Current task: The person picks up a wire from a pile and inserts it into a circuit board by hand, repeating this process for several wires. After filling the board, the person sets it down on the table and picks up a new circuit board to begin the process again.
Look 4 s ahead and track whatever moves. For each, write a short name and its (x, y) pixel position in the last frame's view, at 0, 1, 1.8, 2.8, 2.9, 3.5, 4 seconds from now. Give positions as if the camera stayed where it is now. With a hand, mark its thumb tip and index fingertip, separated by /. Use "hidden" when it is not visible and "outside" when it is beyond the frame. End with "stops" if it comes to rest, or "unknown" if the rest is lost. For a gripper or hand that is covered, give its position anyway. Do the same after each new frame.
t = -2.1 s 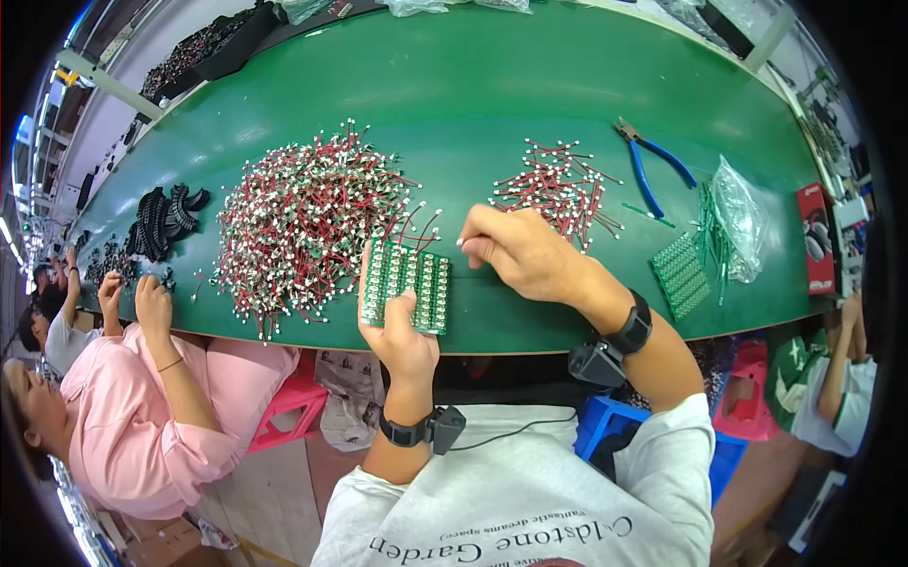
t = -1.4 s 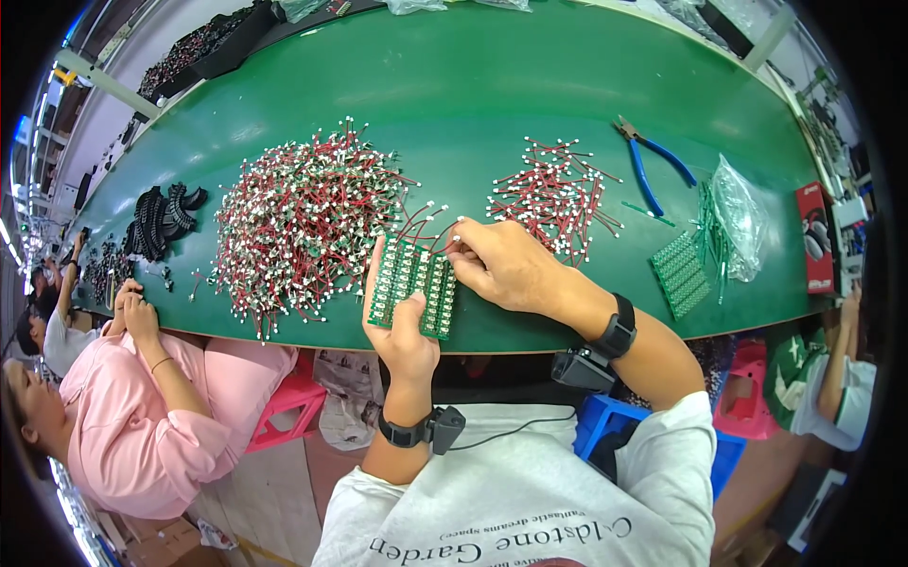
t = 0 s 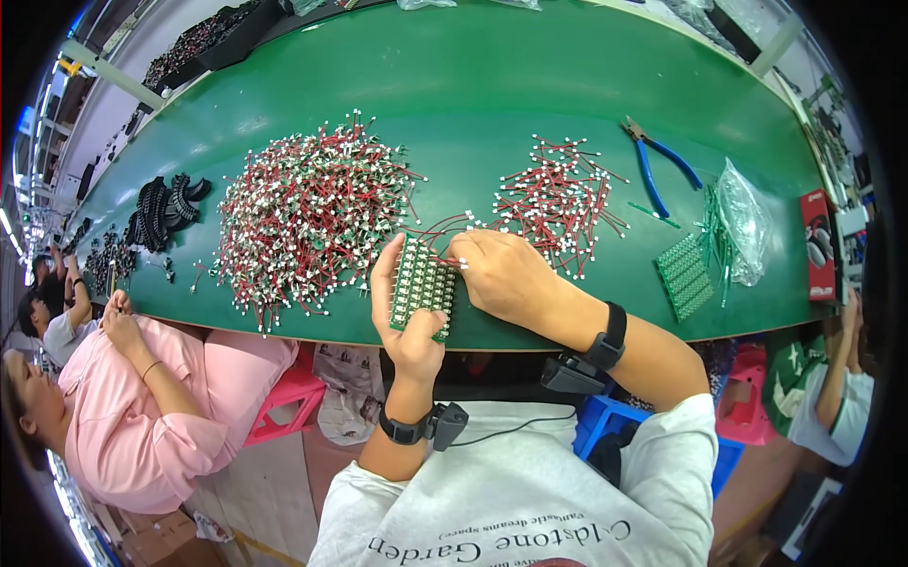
wire with white connectors: hidden (508, 173) (447, 245) (443, 260) (443, 260) hidden hidden
left hand: (433, 313)/(399, 237) (417, 306)/(376, 238) (419, 308)/(374, 238) (432, 311)/(387, 240) (433, 311)/(387, 241) (414, 306)/(365, 246) (415, 304)/(369, 243)
right hand: (463, 265)/(458, 255) (506, 163)/(500, 163) (457, 272)/(458, 264) (452, 273)/(458, 265) (452, 273)/(457, 264) (546, 198)/(533, 187) (518, 203)/(515, 195)

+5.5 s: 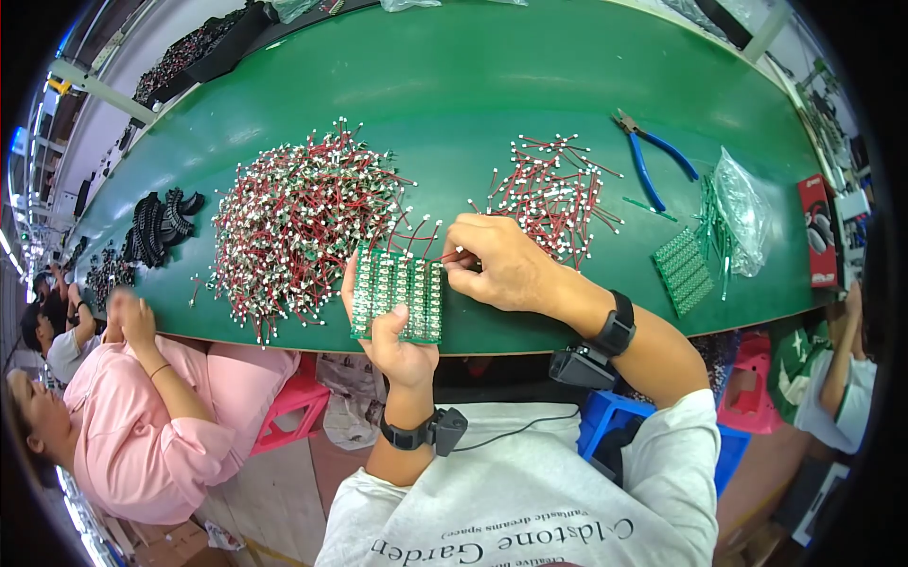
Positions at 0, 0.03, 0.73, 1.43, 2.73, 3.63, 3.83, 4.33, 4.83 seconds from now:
right hand: (456, 270)/(458, 259) (455, 270)/(457, 259) (449, 276)/(452, 263) (485, 265)/(471, 253) (447, 279)/(452, 266) (449, 287)/(454, 272) (450, 284)/(455, 269) (493, 247)/(482, 233) (481, 215)/(481, 208)

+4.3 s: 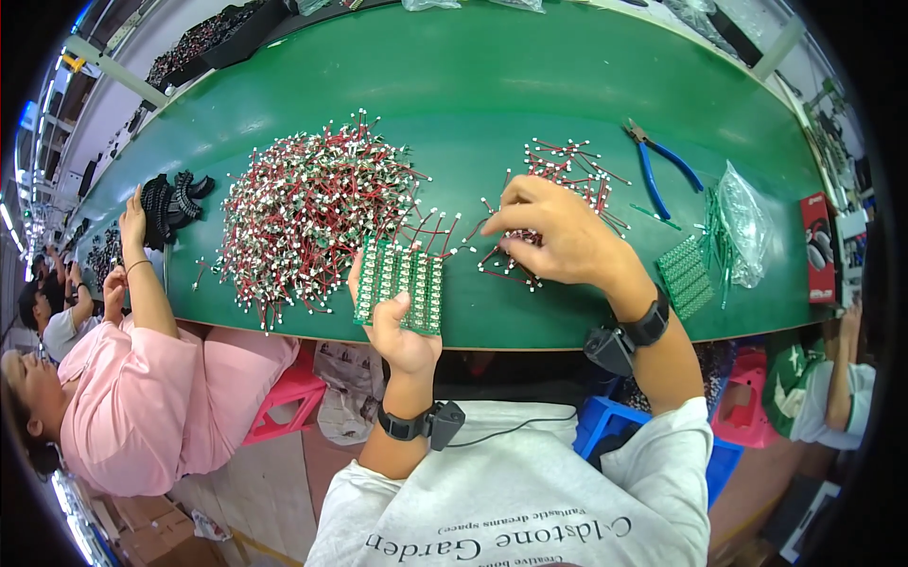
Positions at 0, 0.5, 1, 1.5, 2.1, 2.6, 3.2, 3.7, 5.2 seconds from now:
green circuit board: (400, 286) (409, 287) (432, 288) (434, 289) (439, 289) (444, 288) (446, 286) (410, 286) (438, 288)
wire with white connectors: hidden (490, 205) (455, 236) (453, 240) (456, 239) (462, 234) (458, 238) hidden hidden
black wire with white connectors: hidden hidden hidden hidden hidden hidden hidden (465, 271) (454, 244)
left hand: (400, 300)/(371, 247) (414, 300)/(378, 242) (454, 309)/(416, 240) (454, 306)/(419, 239) (457, 306)/(422, 239) (453, 309)/(424, 241) (453, 311)/(421, 242) (420, 304)/(379, 238) (459, 305)/(417, 241)
right hand: (503, 244)/(493, 230) (494, 212)/(495, 205) (459, 269)/(462, 262) (459, 269)/(462, 266) (461, 269)/(464, 266) (464, 267)/(470, 261) (466, 253)/(479, 251) (486, 269)/(484, 257) (461, 274)/(462, 266)

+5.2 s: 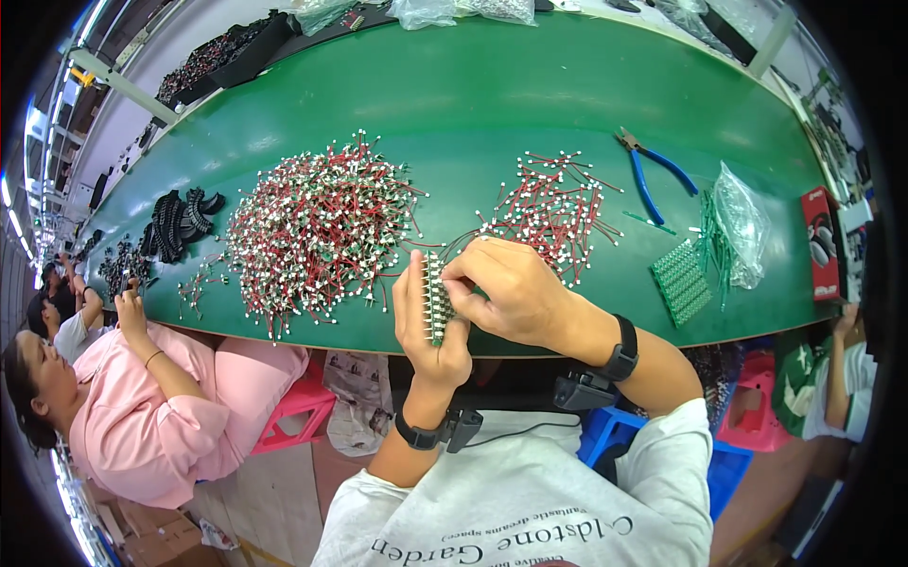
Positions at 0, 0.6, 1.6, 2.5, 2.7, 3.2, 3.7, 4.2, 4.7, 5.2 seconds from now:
green circuit board: (436, 298) (437, 298) (440, 297) (448, 298) (446, 295) (446, 298) (448, 302) (441, 302) (406, 292) (422, 290)
left hand: (456, 313)/(415, 253) (454, 308)/(417, 252) (456, 316)/(423, 254) (456, 318)/(430, 255) (455, 317)/(430, 253) (456, 319)/(431, 252) (457, 319)/(435, 249) (448, 319)/(417, 251) (414, 308)/(375, 246) (434, 306)/(389, 244)

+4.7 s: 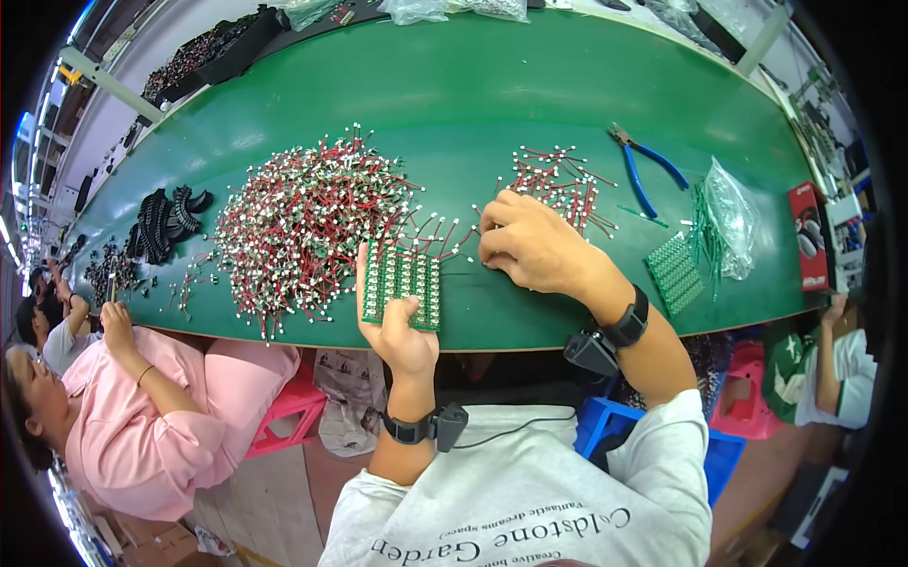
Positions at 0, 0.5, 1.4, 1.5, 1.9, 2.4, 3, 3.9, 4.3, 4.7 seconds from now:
green circuit board: (402, 288) (418, 285) (432, 285) (432, 285) (436, 286) (443, 287) (400, 294) (417, 291) (428, 287) (433, 288)
red wire with white connectors: hidden (460, 255) (445, 244) (444, 244) (447, 244) (453, 245) (443, 254) hidden hidden hidden
red wire with white connectors: hidden hidden hidden hidden hidden hidden hidden (461, 259) (440, 270) (445, 272)
left hand: (410, 304)/(368, 242) (431, 301)/(383, 239) (451, 295)/(410, 243) (452, 292)/(409, 242) (454, 293)/(411, 241) (453, 305)/(418, 245) (416, 306)/(360, 252) (428, 306)/(377, 248) (446, 293)/(402, 246) (453, 288)/(408, 246)
right hand: (496, 256)/(488, 250) (479, 249)/(480, 240) (452, 278)/(449, 268) (453, 278)/(450, 268) (456, 279)/(454, 270) (462, 279)/(457, 272) (472, 265)/(470, 252) (471, 256)/(467, 245) (452, 287)/(448, 279) (454, 292)/(454, 287)

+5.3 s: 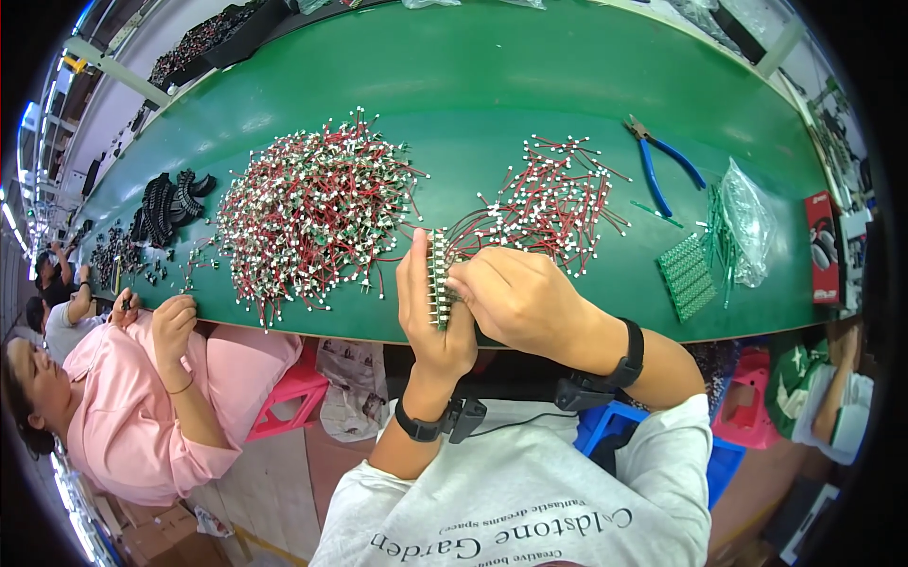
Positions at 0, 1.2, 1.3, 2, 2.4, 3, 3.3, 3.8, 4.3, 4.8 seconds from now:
green circuit board: (440, 278) (403, 282) (404, 280) (429, 278) (429, 279) (432, 278) (437, 275) (412, 277) (421, 279) (424, 282)
black wire with white connectors: hidden (469, 270) (474, 269) (454, 292) (441, 285) (442, 284) (451, 291) hidden hidden hidden
black wire with white connectors: hidden (510, 295) (510, 295) hidden hidden hidden hidden (499, 297) (450, 300) (438, 298)
left hand: (461, 287)/(419, 234) (417, 297)/(360, 234) (416, 297)/(362, 232) (437, 291)/(389, 237) (452, 279)/(400, 237) (459, 282)/(407, 234) (452, 292)/(415, 230) (424, 294)/(372, 230) (436, 290)/(385, 238) (448, 284)/(392, 238)
right hand: (465, 286)/(466, 279) (492, 260)/(489, 251) (492, 258)/(489, 253) (468, 289)/(468, 281) (454, 290)/(454, 280) (459, 288)/(459, 280) (460, 282)/(460, 274) (509, 292)/(495, 288) (461, 300)/(456, 287) (451, 305)/(449, 292)

